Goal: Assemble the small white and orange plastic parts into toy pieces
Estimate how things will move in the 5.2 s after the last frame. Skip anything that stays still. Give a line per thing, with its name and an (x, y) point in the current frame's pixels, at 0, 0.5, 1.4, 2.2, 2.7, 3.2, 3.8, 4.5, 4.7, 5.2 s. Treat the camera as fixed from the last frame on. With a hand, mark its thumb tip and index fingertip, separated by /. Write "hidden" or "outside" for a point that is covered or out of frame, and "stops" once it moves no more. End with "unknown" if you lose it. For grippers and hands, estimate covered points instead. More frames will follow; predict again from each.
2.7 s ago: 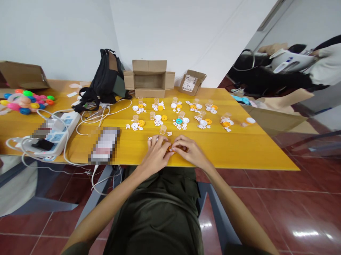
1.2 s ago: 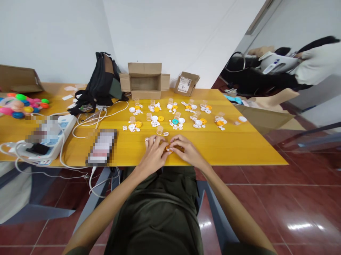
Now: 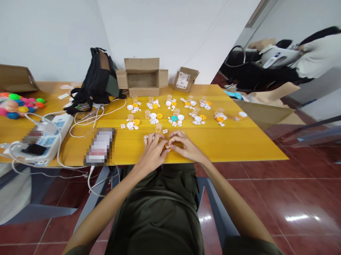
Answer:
round white plastic cap: hidden hidden hidden (155, 137) (166, 141) (168, 144) stops
left hand: (167, 149)/(169, 146) (168, 149)/(169, 146) (166, 149)/(167, 140) (155, 140)/(156, 137) (166, 144)/(169, 139) (166, 147)/(170, 143) stops

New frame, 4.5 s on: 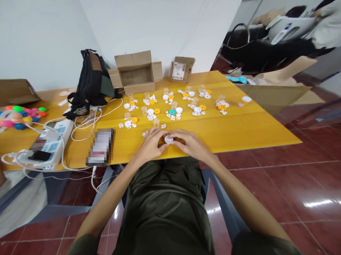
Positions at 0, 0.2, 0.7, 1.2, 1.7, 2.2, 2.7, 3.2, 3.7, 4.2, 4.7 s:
small white plastic gear piece: (145, 133) (145, 133) (145, 133) (145, 133) (145, 133) (145, 133) (146, 136) (147, 136) (148, 131) (156, 126) (160, 126)
left hand: (166, 143)/(169, 136) (166, 143)/(169, 136) (167, 144)/(170, 137) (170, 142)/(170, 138) (170, 142)/(170, 141) (147, 140)/(148, 131) (148, 140)/(152, 136) (151, 140)/(154, 137) (150, 133)/(151, 133) (159, 128)/(160, 124) (162, 126)/(164, 125)
right hand: (170, 142)/(164, 142) (170, 141)/(163, 140) (170, 141)/(166, 141) (169, 142)/(167, 142) (168, 142)/(168, 140) (168, 131)/(167, 130) (163, 129)/(163, 129) (165, 128)/(165, 126) (164, 127)/(167, 125) (164, 127)/(165, 123) (162, 128)/(164, 125)

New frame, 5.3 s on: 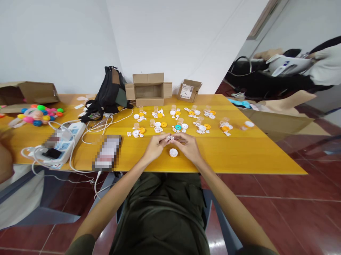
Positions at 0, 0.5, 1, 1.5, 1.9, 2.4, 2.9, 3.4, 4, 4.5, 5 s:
small white perforated plate: hidden hidden hidden hidden hidden hidden hidden (159, 147) (162, 140) (169, 138) (167, 138)
left hand: (170, 139)/(174, 137) (172, 139)/(173, 136) (175, 139)/(172, 140) (174, 138)/(173, 140) (170, 136)/(173, 136) (168, 138)/(174, 140) (168, 140)/(173, 139) (157, 151)/(161, 146) (161, 142)/(163, 141) (170, 141)/(174, 138) (172, 140)/(171, 140)
right hand: (169, 141)/(170, 140) (169, 140)/(168, 138) (171, 142)/(170, 138) (174, 140)/(171, 138) (177, 139)/(174, 136) (175, 140)/(173, 137) (173, 139)/(174, 138) (173, 137)/(175, 137) (172, 139)/(174, 137) (171, 141)/(174, 140) (172, 142)/(172, 138)

